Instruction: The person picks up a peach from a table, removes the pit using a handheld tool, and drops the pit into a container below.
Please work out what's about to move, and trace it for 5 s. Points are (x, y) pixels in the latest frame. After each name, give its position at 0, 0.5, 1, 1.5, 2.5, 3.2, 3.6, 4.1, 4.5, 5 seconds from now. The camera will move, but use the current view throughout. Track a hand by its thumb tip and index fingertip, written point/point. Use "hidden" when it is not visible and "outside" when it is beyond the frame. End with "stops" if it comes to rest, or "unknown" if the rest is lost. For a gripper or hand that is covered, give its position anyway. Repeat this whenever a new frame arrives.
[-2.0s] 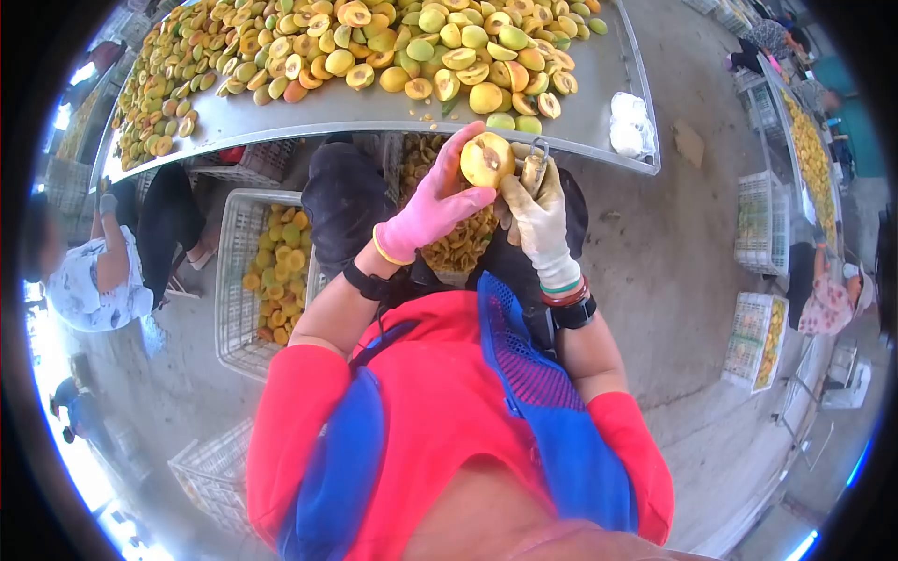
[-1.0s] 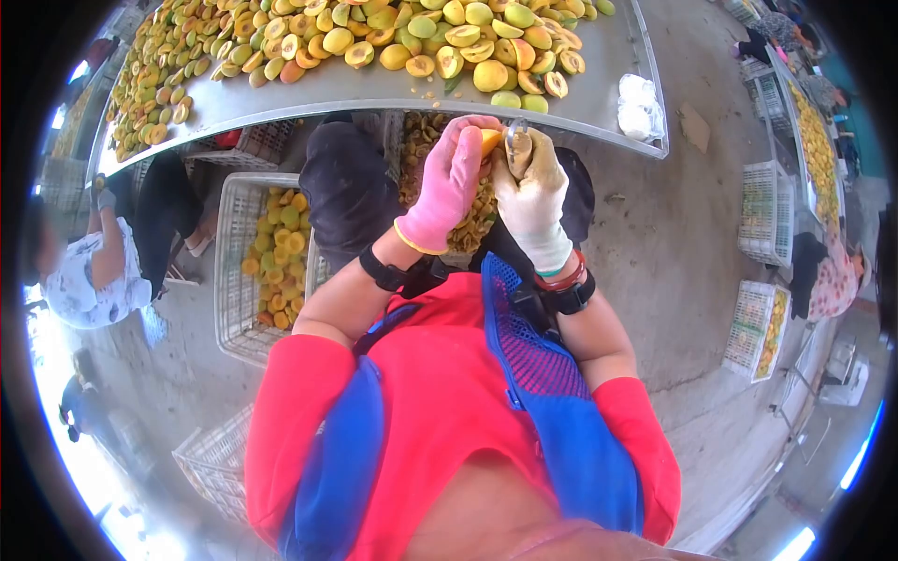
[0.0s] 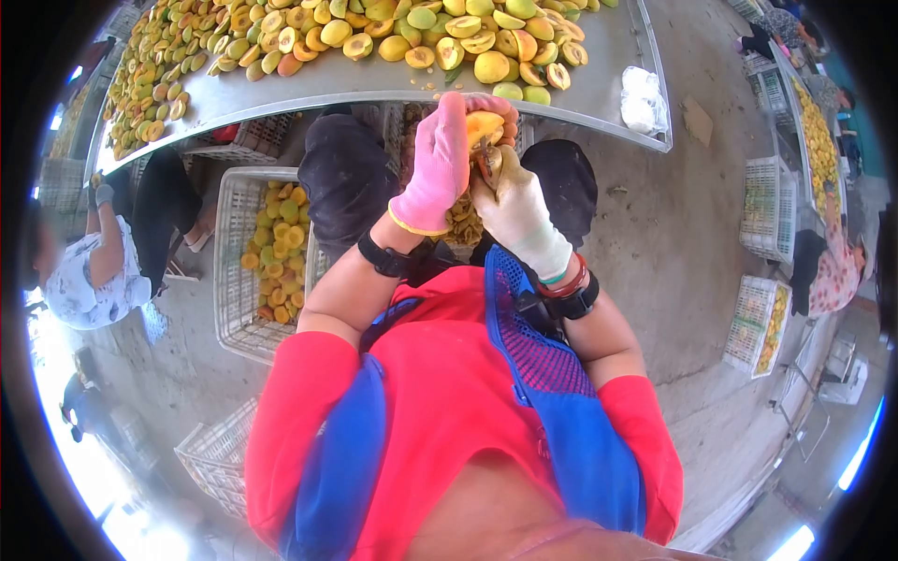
metal pitting tool: (490, 163) (485, 178) (487, 189) (472, 215) (480, 173) (490, 164) (498, 168) (514, 168) (524, 154) (519, 154)
yellow peach half: (483, 130) (481, 138) (494, 150) (484, 179) hidden hidden hidden hidden hidden hidden
yellow peach half: (420, 58) (420, 58) (420, 58) (420, 58) hidden hidden hidden (461, 52) (459, 79) (475, 109)
left hand: (446, 90)/(504, 111) (430, 102)/(498, 121) (456, 103)/(511, 139) (475, 143)/(502, 168) (462, 75)/(443, 38) (471, 75)/(463, 42) (472, 78)/(461, 47) (479, 60)/(452, 48) (429, 52)/(465, 52) (480, 98)/(470, 83)
right hand: (478, 171)/(487, 164) (467, 199)/(474, 189) (464, 212)/(462, 202) (452, 239)/(441, 231) (483, 197)/(492, 157) (492, 190)/(497, 152) (494, 190)/(504, 151) (506, 186)/(526, 155) (508, 167)/(513, 154) (496, 176)/(506, 155)

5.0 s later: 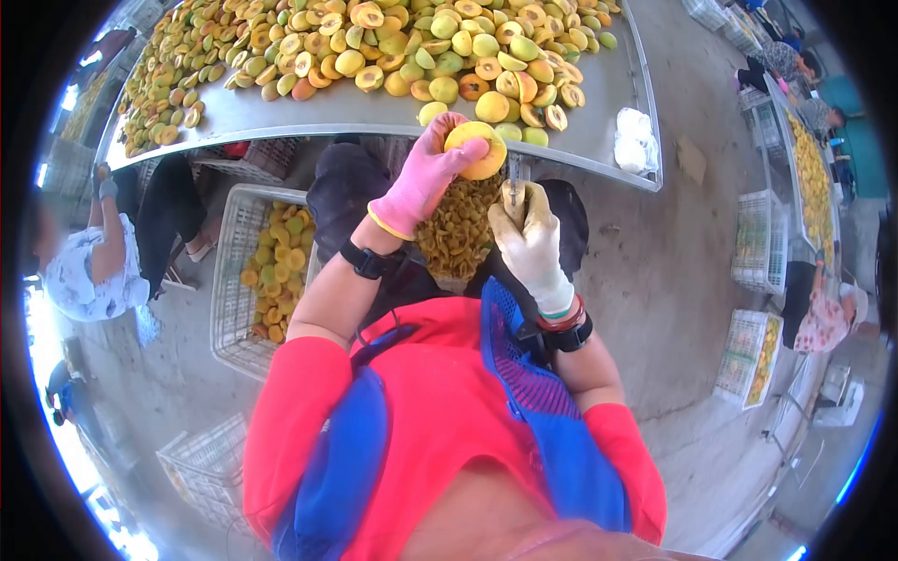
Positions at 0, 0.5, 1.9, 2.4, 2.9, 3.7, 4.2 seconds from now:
metal pitting tool: (514, 194) (510, 196) (490, 213) (471, 229) (466, 228) (498, 199) (503, 196)
yellow peach half: (476, 150) (492, 173) (494, 181) (375, 157) hidden hidden hidden
pale yellow-green peach half: (432, 114) (432, 114) (432, 114) (432, 114) (437, 115) (476, 148) (493, 170)
left hand: (481, 141)/(473, 125) (485, 141)/(502, 140) (485, 146)/(506, 176) (369, 131)/(376, 149) (437, 109)/(413, 108) (454, 119)/(489, 123) (478, 166)/(502, 140)
right hand: (492, 214)/(502, 195) (493, 211)/(504, 203) (475, 243)/(472, 238) (461, 257)/(465, 254) (456, 249)/(460, 244) (479, 221)/(486, 216) (479, 219)/(482, 209)

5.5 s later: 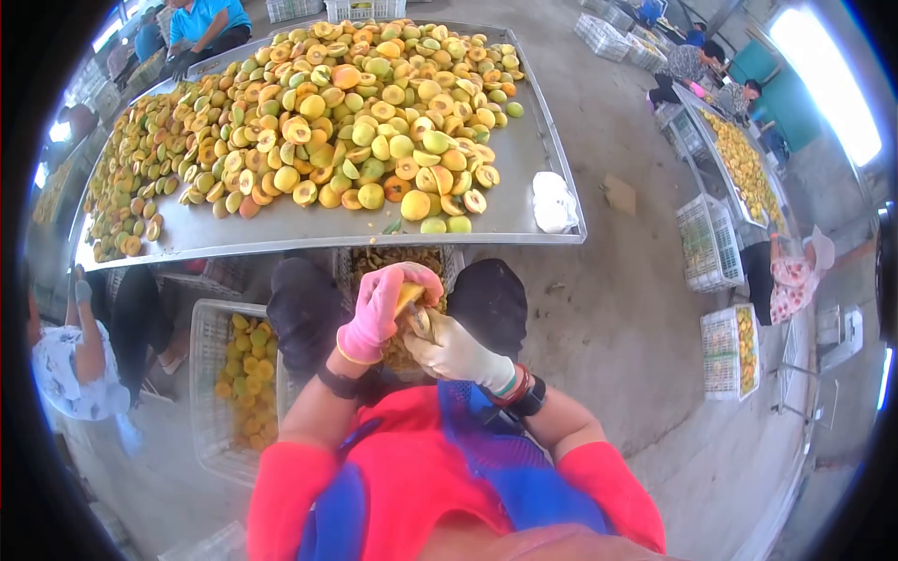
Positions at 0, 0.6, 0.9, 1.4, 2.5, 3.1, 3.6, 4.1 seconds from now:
metal pitting tool: (421, 323) (423, 321) (424, 328) (427, 327) (420, 336) (401, 332) (399, 318) (416, 309)
pale yellow-green peach half: (410, 295) (417, 295) (423, 302) (432, 303) (425, 313) (392, 300) hidden hidden
left hand: (396, 271)/(427, 285) (399, 258)/(433, 285) (415, 270)/(430, 300) (432, 277)/(441, 303) (428, 291)/(437, 308) (381, 254)/(412, 295) (259, 294)/(245, 286) (375, 210)/(365, 184)
right hand: (405, 338)/(404, 335) (410, 339)/(412, 334) (411, 345)/(412, 347) (412, 338)/(414, 340) (407, 356)/(424, 361) (399, 355)/(402, 355) (400, 332)/(409, 326) (409, 325)/(419, 320)

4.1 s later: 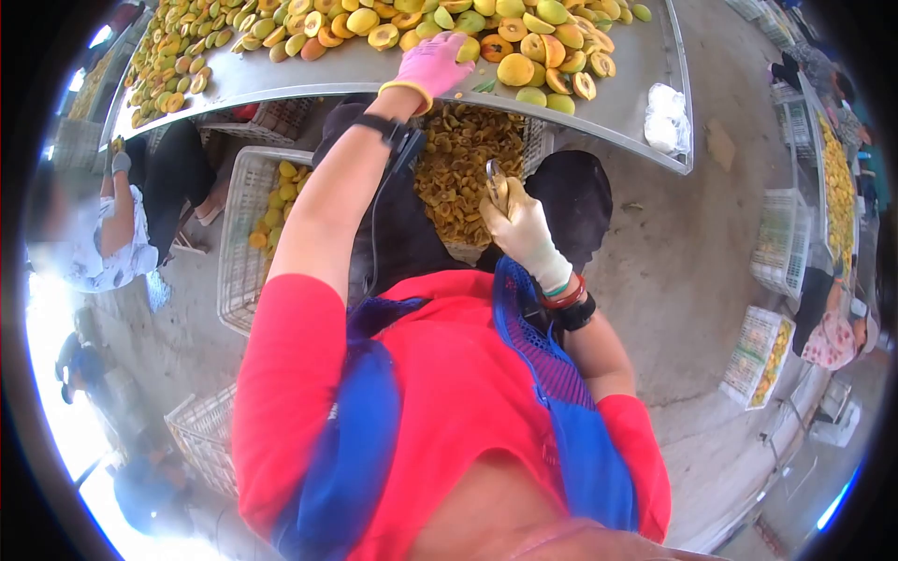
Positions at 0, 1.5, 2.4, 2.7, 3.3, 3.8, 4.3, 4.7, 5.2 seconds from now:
metal pitting tool: (497, 185) (531, 178) (518, 189) (518, 187) (527, 197) (518, 215) (506, 215) (491, 217) (477, 197)
yellow-green peach half: (466, 49) (528, 139) (525, 157) (526, 153) (539, 157) (529, 186) (522, 191) (506, 169) hidden
left hand: (469, 64)/(461, 33) (515, 136)/(544, 123) (525, 117)/(549, 154) (523, 105)/(550, 146) (531, 122)/(556, 139) (531, 156)/(549, 178) (532, 168)/(537, 184) (508, 134)/(518, 161) (329, 77)/(307, 72)
right hand: (484, 201)/(497, 198) (504, 198)/(507, 191) (501, 206)/(502, 193) (505, 201)/(504, 182) (502, 210)/(506, 208) (495, 234)/(505, 237) (484, 222)/(488, 215) (476, 245)/(484, 244) (469, 220)/(471, 219)

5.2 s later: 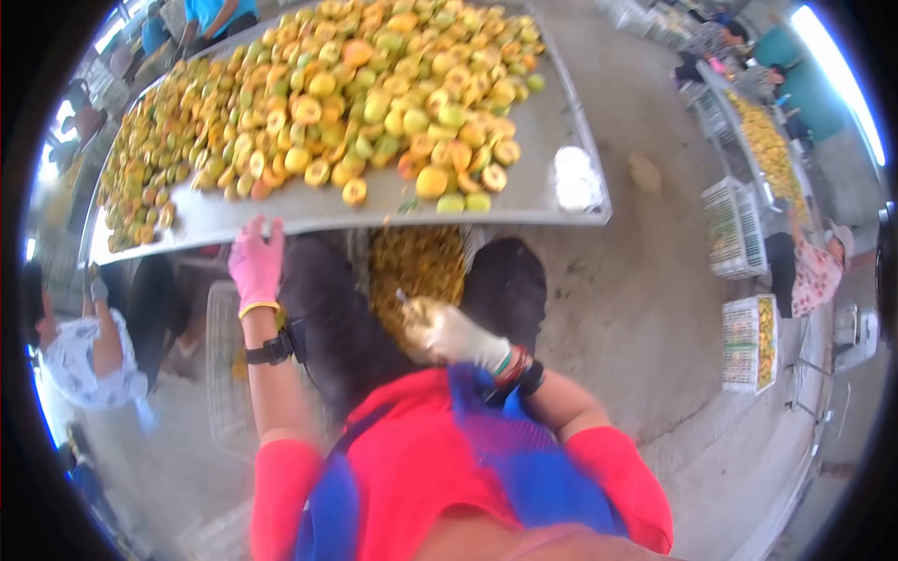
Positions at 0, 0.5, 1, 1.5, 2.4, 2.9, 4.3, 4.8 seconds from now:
metal pitting tool: (413, 307) (435, 307) (458, 277) (476, 262) (446, 275) (443, 288) (421, 323) (428, 300)
small orange-yellow peach half: (354, 192) (360, 192) (419, 225) (435, 256) (432, 259) (433, 265) (421, 296) hidden
left hand: (278, 223)/(259, 217) (370, 200)/(354, 183) (429, 233)/(436, 210) (444, 258)/(438, 243) (412, 242)/(447, 237) (417, 239)/(446, 249) (408, 255)/(441, 282) (238, 251)/(217, 247)
right hand: (411, 328)/(412, 327) (427, 327)/(430, 323) (438, 286)/(442, 283) (449, 274)/(459, 260) (431, 292)/(442, 291) (431, 294)/(443, 290) (412, 344)/(421, 347) (427, 317)/(437, 310)

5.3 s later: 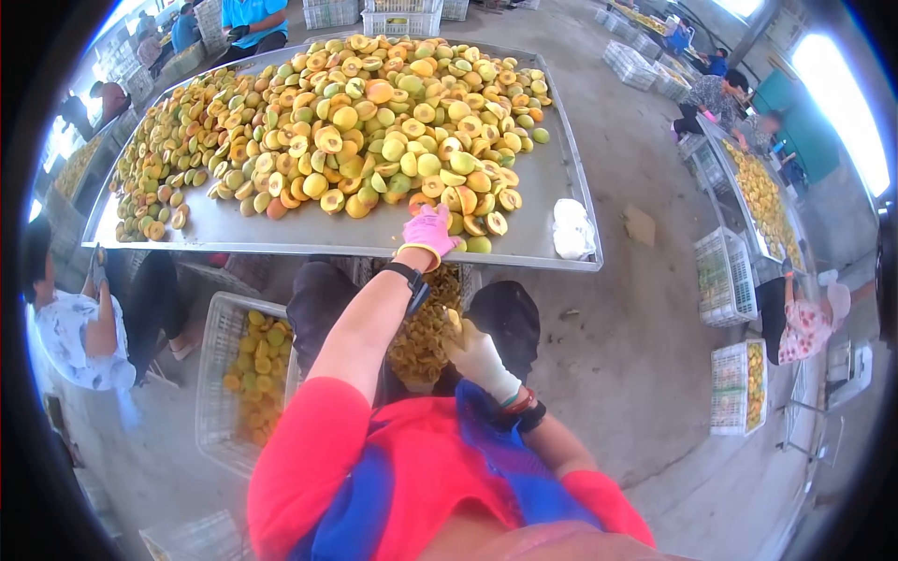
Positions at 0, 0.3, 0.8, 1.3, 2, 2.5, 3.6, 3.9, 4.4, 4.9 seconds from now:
metal pitting tool: (452, 323) (450, 324) (449, 315) (442, 290) (444, 298) (441, 309) (416, 325) (429, 322) (439, 318) (445, 313)
large yellow peach half: (443, 220) (434, 221) (407, 232) (416, 272) (429, 278) (438, 285) (380, 284) hidden hidden hidden
left hand: (457, 240)/(443, 210) (443, 234)/(425, 205) (381, 213)/(414, 204) (400, 256)/(425, 244) (412, 257)/(444, 261) (425, 264)/(447, 266) (363, 252)/(391, 266) (266, 269)/(247, 264) (432, 217)/(414, 198) (423, 213)/(421, 208)
right hand: (446, 338)/(457, 337) (445, 339)/(452, 336) (437, 332)/(447, 332) (434, 307)/(448, 303) (429, 317)/(437, 311) (425, 331)/(427, 329) (406, 342)/(414, 347) (416, 334)/(427, 343) (428, 332)/(432, 339) (433, 325)/(441, 330)

